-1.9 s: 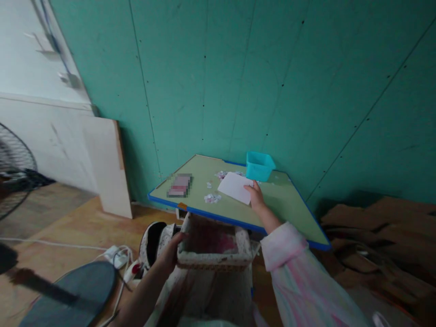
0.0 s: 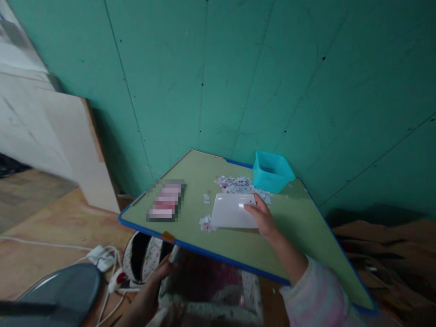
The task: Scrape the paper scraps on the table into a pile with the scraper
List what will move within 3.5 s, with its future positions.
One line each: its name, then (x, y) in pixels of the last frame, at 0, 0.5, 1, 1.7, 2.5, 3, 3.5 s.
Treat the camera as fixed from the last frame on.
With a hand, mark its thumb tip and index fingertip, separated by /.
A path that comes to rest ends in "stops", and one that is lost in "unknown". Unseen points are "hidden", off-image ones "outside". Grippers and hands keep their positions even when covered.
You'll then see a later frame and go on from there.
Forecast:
white plastic scraper: (235, 211) (236, 209) (233, 213) (230, 219) (232, 219) (243, 215) (236, 214)
right hand: (245, 204)/(245, 198) (245, 205)/(245, 198) (243, 207)/(243, 202) (240, 211)/(239, 204) (241, 212)/(240, 206) (251, 207)/(249, 200) (245, 209)/(246, 203)

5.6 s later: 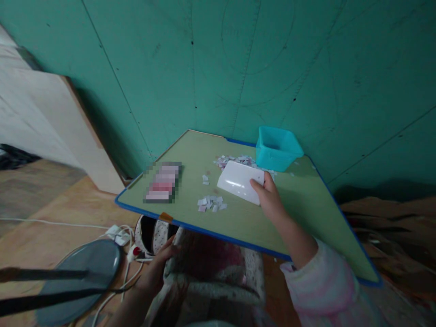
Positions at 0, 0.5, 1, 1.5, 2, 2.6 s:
white plastic scraper: (240, 182) (242, 182) (245, 184) (254, 184) (260, 189) (256, 200)
right hand: (251, 179)/(252, 173) (252, 179)/(254, 173) (255, 180)/(256, 176) (264, 178)/(265, 175) (268, 182)/(267, 177) (262, 189)/(261, 185)

